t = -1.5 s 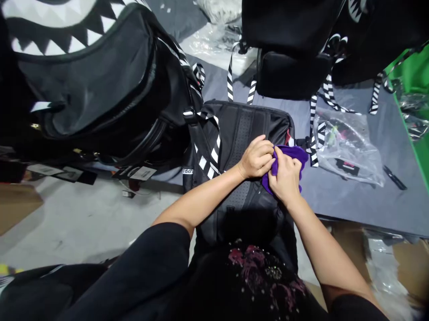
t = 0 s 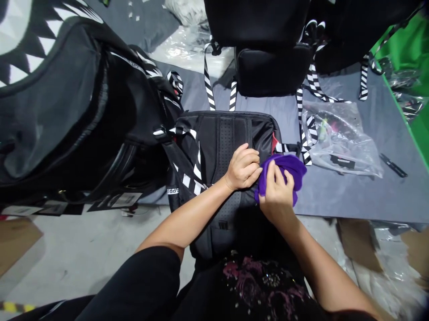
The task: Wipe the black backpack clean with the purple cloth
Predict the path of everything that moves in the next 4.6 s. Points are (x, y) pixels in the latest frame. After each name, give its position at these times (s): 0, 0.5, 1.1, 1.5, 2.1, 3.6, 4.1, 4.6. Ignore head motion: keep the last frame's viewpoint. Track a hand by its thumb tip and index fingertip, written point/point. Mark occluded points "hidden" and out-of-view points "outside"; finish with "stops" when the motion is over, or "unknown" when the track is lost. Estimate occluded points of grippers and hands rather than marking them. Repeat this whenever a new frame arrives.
purple cloth: (284, 174) (263, 208) (322, 221) (316, 228) (290, 209) hidden (299, 154) (320, 181)
black backpack with striped straps: (227, 178) (222, 196) (241, 229) (226, 236) (242, 216) (246, 207) (241, 205) (238, 206)
left hand: (261, 171)/(259, 172) (265, 177)/(258, 165) (263, 207)/(252, 196) (243, 213)/(239, 206) (242, 169)/(259, 131) (243, 168)/(247, 135) stops
right hand: (266, 194)/(272, 169) (239, 245)/(231, 225) (306, 223)/(300, 216) (287, 203)/(285, 183) (252, 204)/(243, 197) unknown

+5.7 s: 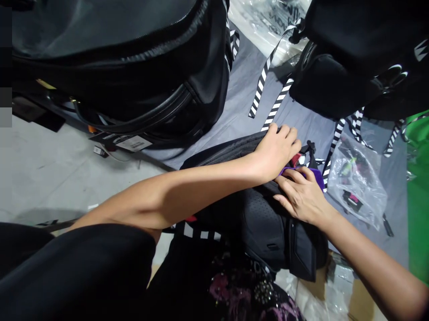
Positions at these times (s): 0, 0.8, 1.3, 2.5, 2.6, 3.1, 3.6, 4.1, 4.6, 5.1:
purple cloth: (308, 177) (312, 179) (312, 184) (297, 173) (297, 174) (312, 194) (291, 209) (291, 196) (287, 189) (272, 172)
black backpack with striped straps: (258, 205) (259, 206) (256, 203) (255, 200) (257, 201) (252, 219) (230, 245) (240, 224) (236, 221) (237, 217)
left hand: (287, 154)/(297, 143) (287, 154)/(296, 143) (283, 157)/(299, 141) (286, 154)/(296, 143) (286, 153)/(296, 143) (279, 160)/(297, 144) (209, 172)/(252, 130) (223, 158)/(246, 123) (220, 155)/(234, 117) (224, 152)/(236, 117)
right hand: (276, 196)/(274, 185) (275, 196)/(274, 184) (308, 202)/(304, 191) (278, 192)/(276, 182) (277, 192)/(276, 181) (272, 204)/(271, 194) (239, 214)/(244, 210) (244, 199)/(246, 196) (230, 193)/(233, 184) (219, 187)/(223, 166)

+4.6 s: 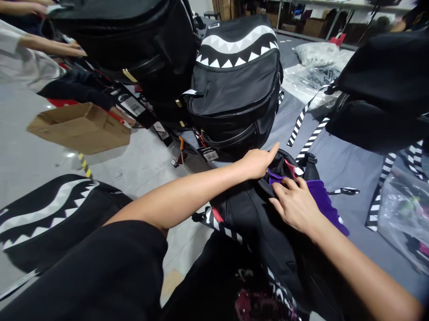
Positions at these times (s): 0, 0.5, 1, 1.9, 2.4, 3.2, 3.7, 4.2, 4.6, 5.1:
purple cloth: (320, 201) (308, 186) (314, 192) (310, 189) (309, 189) (307, 179) (312, 187) (346, 187) (333, 184) (333, 184)
black backpack with striped straps: (271, 225) (272, 221) (272, 215) (272, 216) (270, 218) (248, 195) (262, 216) (269, 215) (270, 214) (277, 218)
right hand: (270, 197)/(272, 191) (261, 191)/(266, 177) (271, 194)/(276, 187) (262, 190)/(266, 174) (262, 190)/(267, 177) (265, 185)/(264, 175) (267, 189)/(271, 181) (362, 168)/(361, 161) (426, 258)/(428, 263) unknown

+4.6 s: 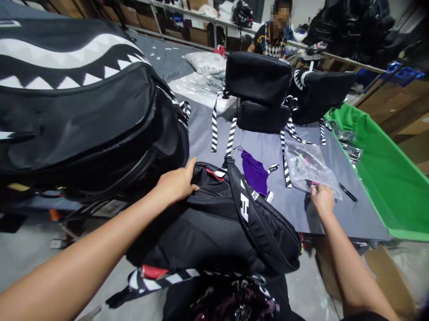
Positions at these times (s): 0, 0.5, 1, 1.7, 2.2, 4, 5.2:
purple cloth: (255, 173) (255, 173) (255, 173) (255, 173) (255, 173) hidden (272, 181)
black backpack with striped straps: (214, 227) (223, 226) (191, 272) (183, 260) (204, 236) (310, 263) hidden
black backpack with striped straps: (80, 107) (80, 107) (80, 107) (80, 107) (80, 107) (80, 107) (96, 119)
left hand: (197, 185)/(195, 159) (199, 189)/(195, 159) (207, 208)/(215, 201) (183, 226)/(168, 212) (186, 212)/(156, 190) unknown

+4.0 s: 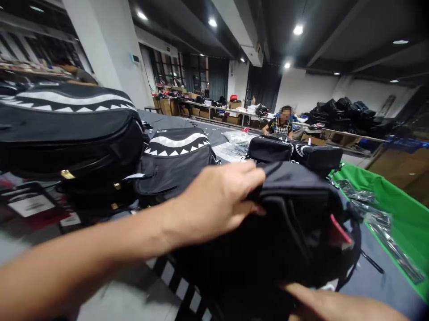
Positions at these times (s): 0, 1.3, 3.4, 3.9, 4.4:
black backpack with striped straps: (275, 241) (274, 159) stops
black backpack with striped straps: (176, 160) (176, 174) (220, 263) (231, 262) (233, 260)
left hand: (261, 207)/(253, 193) (213, 175)/(205, 161) (248, 255)/(237, 241) (258, 243)/(252, 231) (144, 151)/(186, 143)
right hand: outside/(287, 291) (263, 244)/(262, 233) unknown

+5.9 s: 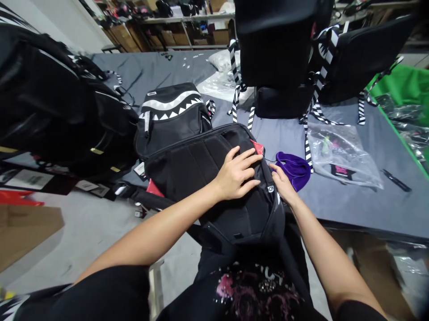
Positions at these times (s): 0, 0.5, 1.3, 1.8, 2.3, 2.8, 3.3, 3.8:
purple cloth: (294, 169) (290, 162) (314, 184) (273, 191) (266, 177) (276, 182) (265, 161) (268, 163)
black backpack with striped straps: (214, 185) (215, 188) (217, 194) (211, 187) (212, 177) (213, 176) (214, 172) (216, 171)
left hand: (259, 183)/(251, 180) (257, 178)/(252, 178) (254, 178)/(252, 177) (251, 179)/(249, 180) (256, 175)/(253, 176) stops
right hand: (273, 171)/(269, 165) (294, 172)/(293, 173) (328, 183)/(330, 173) (264, 197)/(265, 199) (263, 192)/(262, 183) (271, 187)/(272, 190) (259, 171)/(266, 165) (259, 171)/(266, 167)

